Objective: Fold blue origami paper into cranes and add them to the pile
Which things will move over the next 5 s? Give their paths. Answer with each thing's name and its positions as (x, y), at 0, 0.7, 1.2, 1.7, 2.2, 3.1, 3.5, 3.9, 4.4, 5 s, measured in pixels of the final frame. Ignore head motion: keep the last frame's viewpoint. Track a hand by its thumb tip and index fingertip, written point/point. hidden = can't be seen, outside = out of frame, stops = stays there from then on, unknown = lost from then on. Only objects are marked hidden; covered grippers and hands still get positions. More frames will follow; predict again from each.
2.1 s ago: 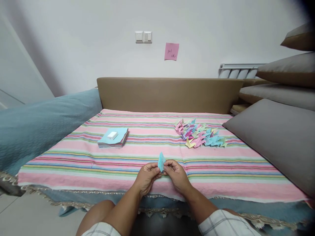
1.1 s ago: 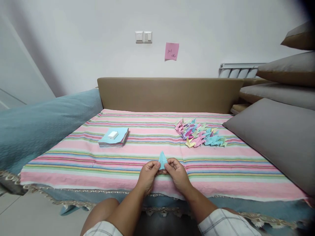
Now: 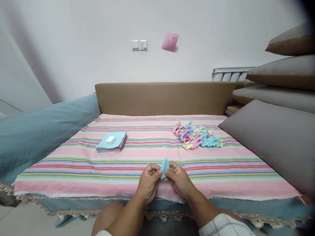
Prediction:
blue origami crane: (164, 168) (167, 165) (165, 167) (160, 170) (158, 172) (162, 175) (162, 176) (162, 176) (157, 173) (159, 177)
left hand: (162, 171)/(159, 170) (163, 170)/(162, 169) (163, 169)/(161, 173) (160, 170)/(159, 173) (160, 170)/(161, 172) (163, 174)/(163, 178) (164, 176)/(162, 181) (164, 175)/(163, 180) (159, 170)/(158, 174) (162, 174)/(163, 176)
right hand: (165, 171)/(165, 167) (166, 170)/(167, 168) (165, 169)/(166, 167) (161, 174)/(164, 170) (161, 176)/(162, 172) (164, 171)/(163, 172) (164, 171)/(163, 172) (165, 168)/(165, 171) (158, 176)/(163, 179) (165, 170)/(164, 171)

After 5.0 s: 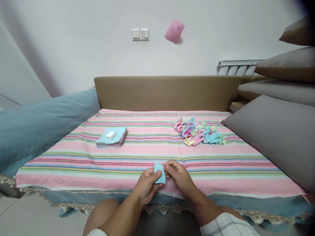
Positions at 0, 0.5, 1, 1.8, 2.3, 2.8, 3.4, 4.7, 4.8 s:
left hand: (162, 170)/(164, 172) (164, 173)/(166, 175) (164, 174)/(165, 177) (164, 176)/(165, 180) (165, 176)/(163, 180) (165, 186)/(162, 173) (164, 182)/(162, 176) (162, 174)/(160, 172) (161, 172)/(160, 170)
right hand: (166, 166)/(165, 168) (165, 169)/(163, 161) (165, 172)/(162, 167) (165, 173)/(162, 164) (168, 173)/(167, 175) (169, 181)/(167, 186) (168, 179)/(162, 179) (163, 177)/(162, 170) (160, 179)/(161, 172)

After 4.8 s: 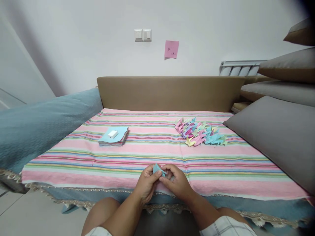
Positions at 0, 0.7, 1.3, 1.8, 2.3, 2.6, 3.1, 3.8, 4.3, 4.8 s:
blue origami crane: (159, 170) (163, 165) (165, 173) (161, 167) (164, 167) (162, 168) (163, 167) (163, 170) stops
left hand: (162, 171)/(161, 169) (163, 171)/(157, 166) (162, 172)/(159, 171) (163, 172)/(162, 170) (159, 167)/(159, 175) (159, 167)/(156, 176) (160, 167)/(161, 179) (163, 170)/(164, 176) stops
right hand: (161, 178)/(161, 171) (164, 170)/(166, 171) (166, 170)/(166, 171) (165, 170)/(164, 169) (168, 165)/(168, 166) (165, 167)/(166, 169) (165, 166)/(164, 163) (165, 167)/(163, 169) (165, 167)/(165, 175) (165, 167)/(164, 175)

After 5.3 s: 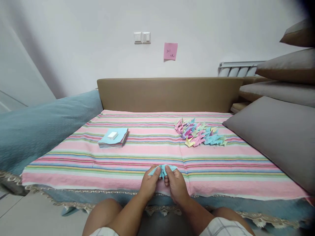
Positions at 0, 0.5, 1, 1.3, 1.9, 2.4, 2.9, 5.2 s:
blue origami crane: (163, 170) (163, 169) (163, 169) (162, 168) (162, 166) (162, 162) (163, 165) hidden
left hand: (160, 168)/(162, 174) (157, 164)/(164, 171) (158, 164)/(166, 170) (157, 163)/(160, 164) (153, 162)/(156, 165) (154, 162)/(157, 167) (158, 165)/(162, 169) unknown
right hand: (166, 166)/(165, 174) (168, 163)/(167, 171) (168, 163)/(167, 170) (170, 162)/(169, 168) (175, 160)/(172, 167) (173, 162)/(173, 162) (168, 165)/(167, 164) unknown

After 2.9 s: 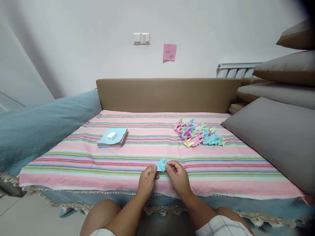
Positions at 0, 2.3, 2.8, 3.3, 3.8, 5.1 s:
blue origami crane: (161, 165) hidden (192, 123) hidden hidden hidden

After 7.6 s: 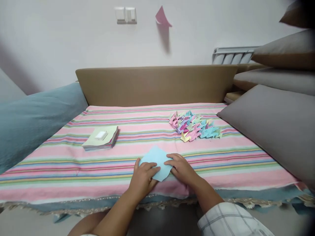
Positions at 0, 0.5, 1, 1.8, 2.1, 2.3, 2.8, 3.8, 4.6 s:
left hand: (155, 177)/(161, 169) (142, 170)/(143, 165) (141, 167)/(139, 169) (141, 164)/(137, 170) (140, 165)/(137, 171) (141, 165)/(136, 171) (140, 166)/(136, 171) (140, 166)/(136, 172) (140, 166)/(136, 169)
right hand: (171, 167)/(164, 164) (175, 167)/(169, 163) (173, 165)/(172, 165) (171, 162)/(176, 166) stops

